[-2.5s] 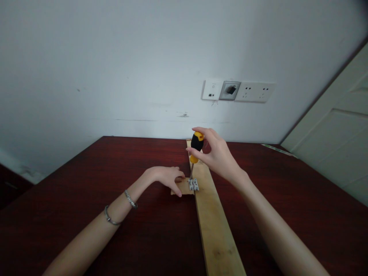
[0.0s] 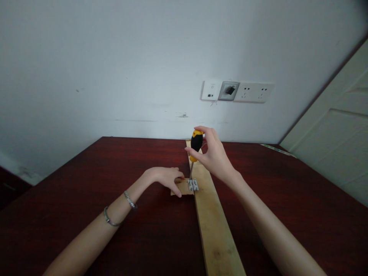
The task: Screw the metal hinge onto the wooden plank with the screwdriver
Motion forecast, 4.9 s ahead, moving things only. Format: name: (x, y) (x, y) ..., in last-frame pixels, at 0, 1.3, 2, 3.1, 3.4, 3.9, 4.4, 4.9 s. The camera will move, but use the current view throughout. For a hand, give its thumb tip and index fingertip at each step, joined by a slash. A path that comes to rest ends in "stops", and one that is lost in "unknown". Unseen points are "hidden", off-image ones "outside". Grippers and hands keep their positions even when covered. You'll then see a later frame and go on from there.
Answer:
right hand: (188, 149)/(194, 130) (193, 144)/(196, 131) (196, 143)/(197, 128) (193, 146)/(195, 127) (190, 148)/(194, 128) (188, 148)/(194, 130) (196, 145)/(197, 130) (197, 143)/(198, 131)

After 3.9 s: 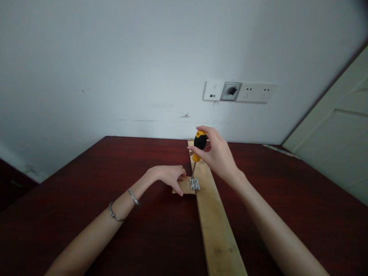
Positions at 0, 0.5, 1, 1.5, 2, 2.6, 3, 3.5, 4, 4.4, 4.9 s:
right hand: (191, 147)/(196, 129) (198, 144)/(200, 129) (199, 142)/(200, 131) (192, 144)/(194, 130) (194, 144)/(195, 130) (194, 148)/(195, 129) (196, 147)/(194, 132) (193, 145)/(195, 128) (192, 146)/(197, 132) (193, 147)/(195, 132) (199, 145)/(196, 132)

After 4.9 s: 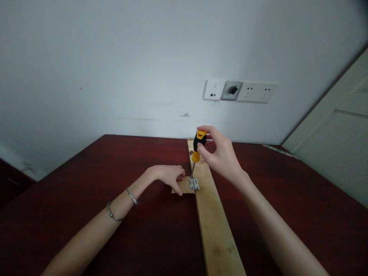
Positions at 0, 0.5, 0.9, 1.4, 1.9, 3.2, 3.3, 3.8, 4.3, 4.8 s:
right hand: (199, 145)/(196, 131) (200, 146)/(197, 129) (192, 145)/(196, 132) (190, 148)/(194, 131) (198, 146)/(196, 130) (199, 145)/(196, 131) (195, 146)/(195, 133) (199, 145)/(201, 127) (201, 145)/(199, 131) (195, 144)/(198, 131)

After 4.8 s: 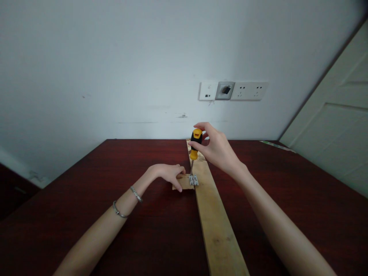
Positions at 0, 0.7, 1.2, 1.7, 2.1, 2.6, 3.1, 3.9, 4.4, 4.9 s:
right hand: (190, 142)/(193, 129) (189, 143)/(189, 131) (196, 141)/(192, 129) (193, 143)/(191, 127) (188, 146)/(192, 130) (194, 142)/(195, 127) (197, 140)/(196, 127) (195, 142)/(191, 123) (194, 143)/(191, 126) (198, 139)/(195, 121)

